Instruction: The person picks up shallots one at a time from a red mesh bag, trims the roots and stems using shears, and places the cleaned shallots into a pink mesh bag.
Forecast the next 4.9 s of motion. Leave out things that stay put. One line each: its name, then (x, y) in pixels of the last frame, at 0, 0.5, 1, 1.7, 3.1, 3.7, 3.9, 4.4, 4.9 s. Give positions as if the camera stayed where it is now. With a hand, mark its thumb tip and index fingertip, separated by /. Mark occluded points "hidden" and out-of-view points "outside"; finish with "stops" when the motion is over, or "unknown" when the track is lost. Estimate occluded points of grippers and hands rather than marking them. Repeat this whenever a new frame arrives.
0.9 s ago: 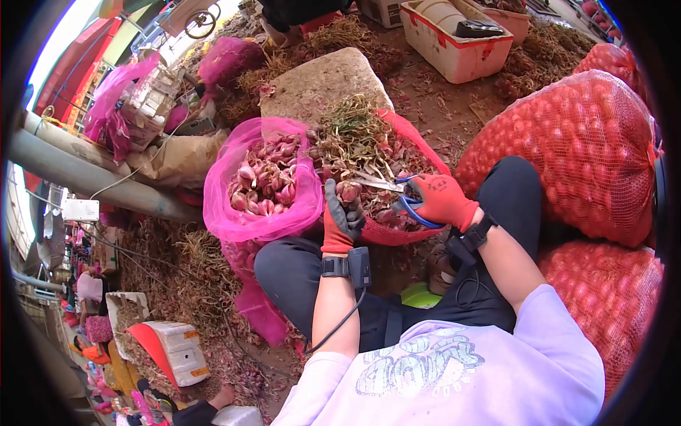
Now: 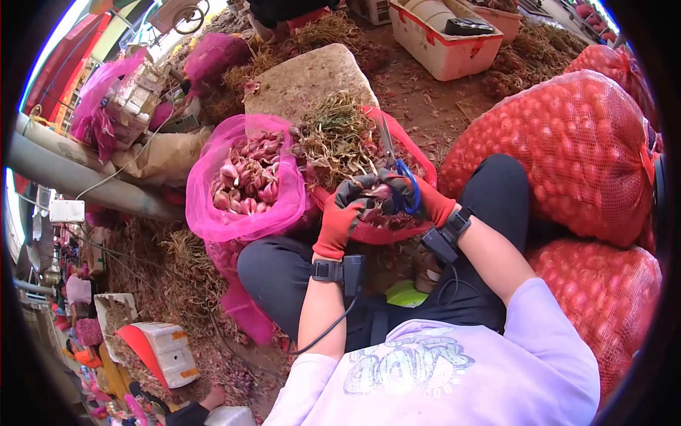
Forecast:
blue-handled scissors: (397, 163) (379, 175) (391, 169) (390, 146) (393, 162) (402, 159) (398, 163) (401, 157) (410, 155)
purple-red shallot: (379, 192) (368, 188) (370, 187) (357, 184) (370, 195) (358, 184) (366, 187) (375, 195) (378, 191)
left hand: (367, 202)/(370, 180) (372, 195)/(370, 182) (375, 192)/(370, 178) (359, 192)/(359, 177) (369, 199)/(375, 188) (361, 191)/(359, 176) (372, 193)/(368, 176) (374, 204)/(378, 190) (365, 187)/(380, 180)
right hand: (385, 182)/(374, 181) (381, 184)/(384, 171) (382, 183)/(380, 179) (373, 167)/(369, 162) (385, 194)/(382, 193) (390, 178)/(386, 177) (386, 181)/(381, 179) (390, 178)/(383, 169) (395, 173)/(386, 172)

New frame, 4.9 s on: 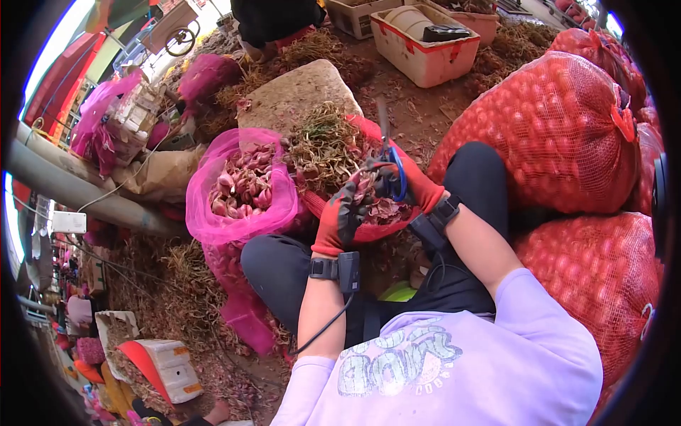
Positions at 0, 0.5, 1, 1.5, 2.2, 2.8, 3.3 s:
blue-handled scissors: (388, 151) (374, 164) (376, 166) (410, 145) (392, 153) (387, 160) (387, 160)
purple-red shallot: (362, 186) (363, 193) (357, 193) (349, 181) (358, 184) (354, 188) (351, 186)
left hand: (349, 183)/(364, 177) (360, 190)/(366, 186) (357, 194)/(350, 182) (342, 188)/(346, 183) (352, 188)/(356, 183) (362, 195)/(353, 179) (354, 192)/(352, 182)
right hand: (376, 169)/(368, 169) (373, 180)/(366, 183) (371, 192)/(364, 187) (392, 156)/(385, 158) (377, 173)/(373, 174) (379, 184)/(375, 187) (372, 184)/(366, 185)

